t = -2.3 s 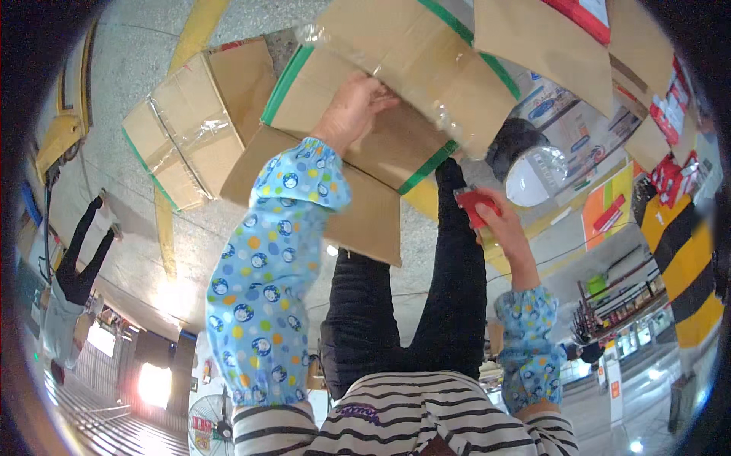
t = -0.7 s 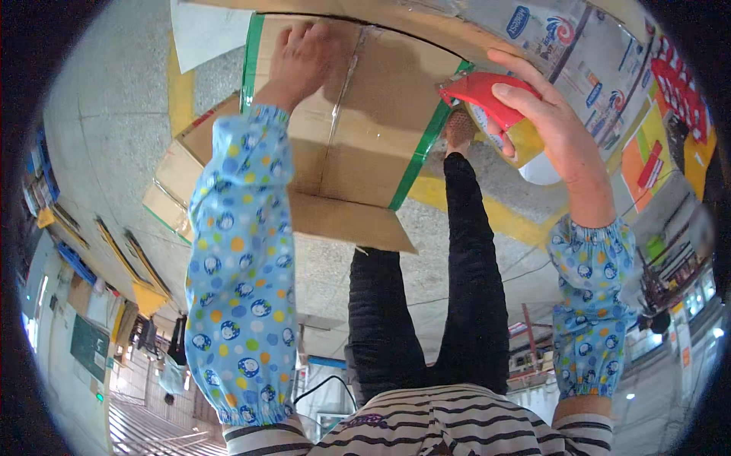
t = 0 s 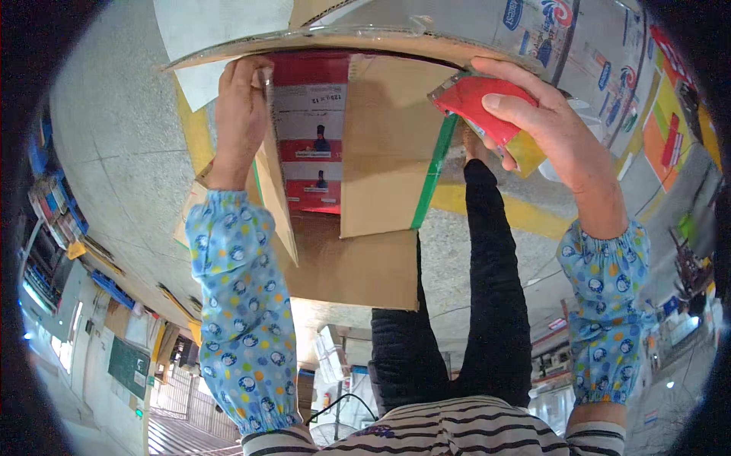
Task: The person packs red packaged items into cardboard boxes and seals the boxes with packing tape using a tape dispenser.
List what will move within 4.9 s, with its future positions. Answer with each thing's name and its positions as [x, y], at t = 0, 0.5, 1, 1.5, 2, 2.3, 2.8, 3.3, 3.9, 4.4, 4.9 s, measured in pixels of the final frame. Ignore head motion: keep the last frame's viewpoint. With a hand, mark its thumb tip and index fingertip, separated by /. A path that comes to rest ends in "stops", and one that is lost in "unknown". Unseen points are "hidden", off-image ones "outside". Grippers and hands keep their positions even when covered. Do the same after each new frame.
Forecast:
red tape dispenser: [485, 108] [481, 109] [555, 158] [498, 135] [493, 134] [502, 128] [543, 160] [445, 150] [327, 207] [334, 207] [337, 206]
cardboard box with green tape edges: [346, 142] [342, 145] [358, 133] [359, 140] [352, 135] [368, 123] [367, 115] [359, 115] [354, 120] stops
left hand: [261, 77]/[272, 58] [348, 110]/[332, 82] [371, 131]/[353, 110] [356, 168]/[344, 147] [330, 202]/[317, 183] [377, 136]/[353, 115] [388, 134]/[366, 109] [378, 131]/[360, 113] [362, 148]/[383, 144] [365, 157]/[375, 160] [356, 150]/[365, 162]
right hand: [496, 96]/[478, 72] [491, 98]/[476, 76] [557, 148]/[560, 108] [494, 161]/[456, 138] [490, 160]/[454, 131] [490, 159]/[456, 128] [534, 161]/[542, 125] [450, 139]/[443, 115] [331, 231]/[330, 168] [340, 227]/[338, 172] [341, 223]/[341, 168]

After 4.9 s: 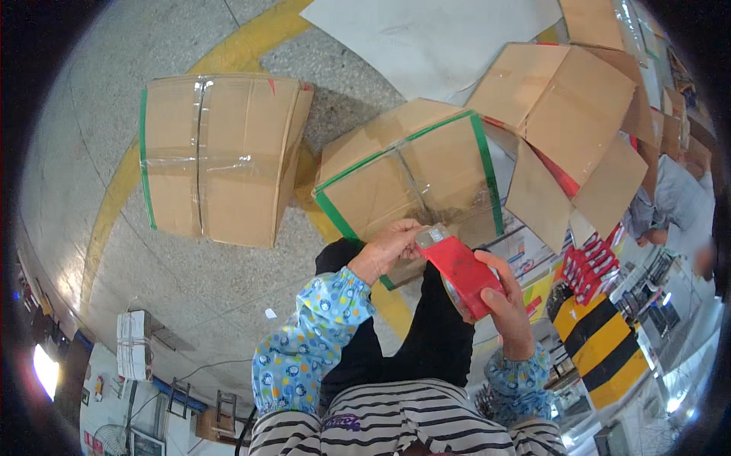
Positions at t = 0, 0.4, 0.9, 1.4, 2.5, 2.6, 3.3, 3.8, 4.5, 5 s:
red tape dispenser: [460, 274] [463, 278] [481, 309] [479, 313] [457, 274] [456, 273] [448, 264] [440, 261] [442, 290] [442, 298]
cardboard box with green tape edges: [409, 188] [409, 188] [409, 188] [409, 188] [409, 188] [409, 188] [408, 195] [411, 205] [397, 204] [389, 203]
left hand: [425, 224]/[423, 236] [413, 191]/[406, 201] [375, 100]/[364, 108] [367, 102]/[356, 109] [410, 162]/[404, 132] [412, 164]/[407, 131] [415, 195]/[400, 157] [426, 199]/[404, 160] unknown
right hand: [485, 292]/[479, 255] [488, 307]/[486, 259] [505, 340]/[502, 292] [499, 337]/[499, 295] [466, 289]/[468, 260] [465, 287]/[467, 259] [456, 280]/[459, 250] [449, 278]/[452, 246] [450, 310]/[452, 280] [447, 312]/[449, 288]

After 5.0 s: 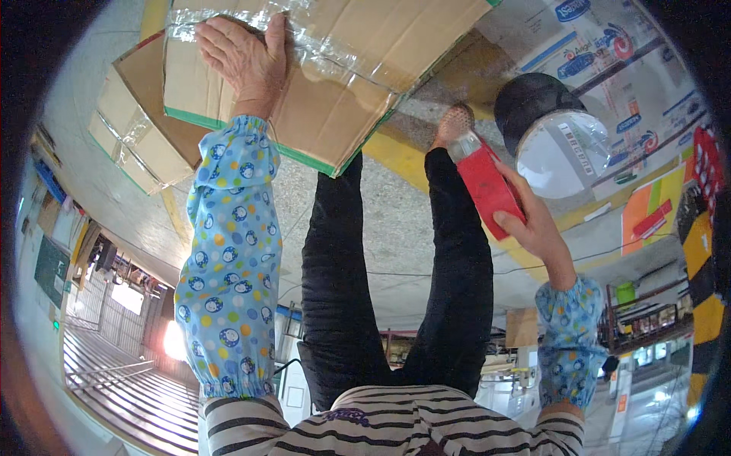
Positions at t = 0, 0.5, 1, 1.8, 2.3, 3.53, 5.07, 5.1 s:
red tape dispenser: [487, 186] [430, 115] [465, 170] outside [537, 69] [420, 312] [386, 337] [386, 335]
cardboard box with green tape edges: [314, 51] [293, 49] [291, 44] [314, 34] [331, 68] [311, 179] [295, 196] [295, 196]
left hand: [287, 19]/[212, 19] [382, 109]/[416, 87] [378, 117]/[395, 93] [322, 143]/[325, 134] [306, 167]/[300, 155] [387, 227]/[429, 233] [401, 241]/[399, 215] [397, 239]/[393, 212]
right hand: [500, 215]/[501, 166] [408, 137]/[423, 98] [466, 168]/[472, 152] outside [503, 62]/[504, 55] [429, 358]/[453, 298] [383, 389]/[403, 317] [386, 386]/[400, 316]

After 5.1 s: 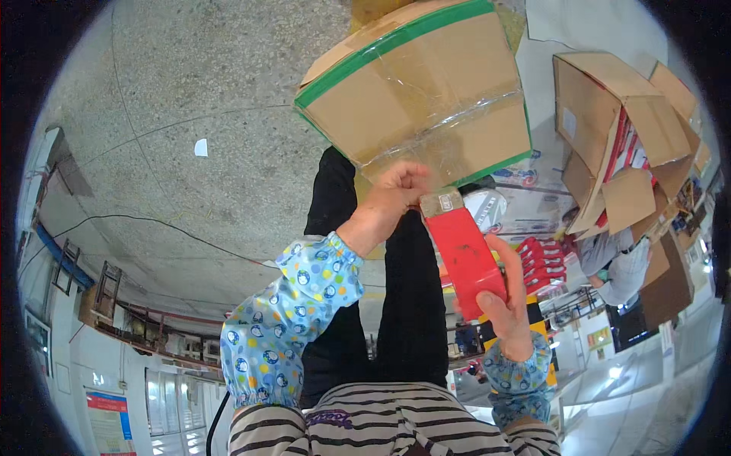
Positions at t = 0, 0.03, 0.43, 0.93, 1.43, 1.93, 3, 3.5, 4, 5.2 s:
red tape dispenser: [464, 255] [466, 253] [485, 225] [494, 233] [506, 249] [512, 252] [449, 175] [448, 199] [454, 230] [446, 199]
cardboard box with green tape edges: [423, 108] [423, 108] [423, 108] [423, 108] [423, 108] [423, 108] [407, 100] [368, 82] [351, 76] [347, 63]
left hand: [424, 194]/[430, 176] [425, 191]/[429, 172] [409, 83]/[384, 57] [356, 0]/outside [360, 1]/outside outside [365, 10]/[338, 2] outside outside [403, 172]/[414, 159]
right hand: [479, 294]/[490, 239] [480, 292]/[491, 237] [508, 277]/[518, 201] [523, 279]/[523, 208] [532, 296]/[533, 231] [537, 300]/[538, 236] [472, 206]/[466, 154] [467, 229]/[461, 181] [467, 251]/[465, 216] [445, 198]/[455, 182]

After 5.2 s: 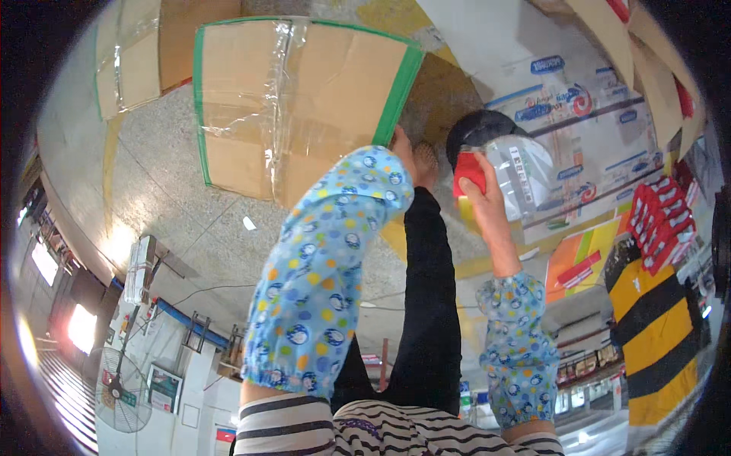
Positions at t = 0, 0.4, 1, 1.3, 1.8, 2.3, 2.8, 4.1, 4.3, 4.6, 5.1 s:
red tape dispenser: [469, 179] [481, 21] [432, 9] [395, 127] [484, 224] [500, 283] [568, 194] [629, 41] [617, 30] [653, 89] [499, 62]
cardboard box with green tape edges: [297, 108] [303, 110] [320, 119] [273, 146] [265, 154] [284, 153] stops
left hand: [412, 171]/[420, 152] [296, 202]/[276, 208] [280, 177]/[277, 176] [218, 180]/[210, 176] [276, 198]/[253, 174] [245, 205]/[232, 185] unknown
right hand: [464, 178]/[475, 154] [446, 33]/[445, 23] [410, 27]/[414, 18] [373, 125]/[379, 124] [454, 232]/[458, 222] [501, 280]/[506, 275] [573, 181]/[565, 177] [607, 25]/[601, 4] [597, 16]/outside [633, 65]/[630, 62] [516, 62]/[513, 66]

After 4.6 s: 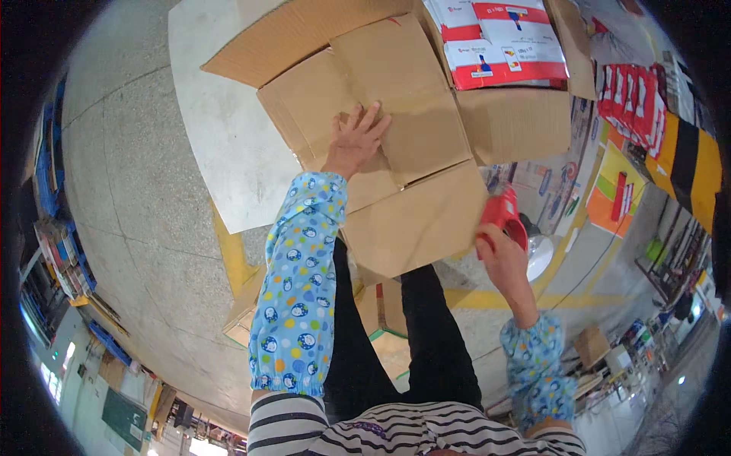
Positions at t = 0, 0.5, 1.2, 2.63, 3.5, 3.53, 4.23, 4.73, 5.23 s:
red tape dispenser: [501, 222] [438, 278] [398, 185] [463, 192] [403, 255] [403, 255] hidden hidden hidden
plain cardboard box of red packages: [365, 114] [373, 127] [359, 91] [366, 119] [355, 158] [355, 159] [379, 166] [388, 163] [381, 161]
left hand: [375, 142]/[386, 119] [371, 137]/[387, 122] [291, 54]/[289, 25] [316, 146]/[294, 127] [299, 164]/[289, 136] [299, 165]/[290, 137] [304, 155]/[295, 149] [295, 155]/[278, 145] [312, 147]/[291, 130]
right hand: [477, 245]/[477, 236] [444, 271]/[445, 261] [359, 182]/[372, 171] [478, 160]/[466, 168] [433, 235]/[425, 230] [430, 237]/[422, 233] [457, 167]/[458, 167] [448, 178]/[445, 177] [430, 187]/[426, 190]

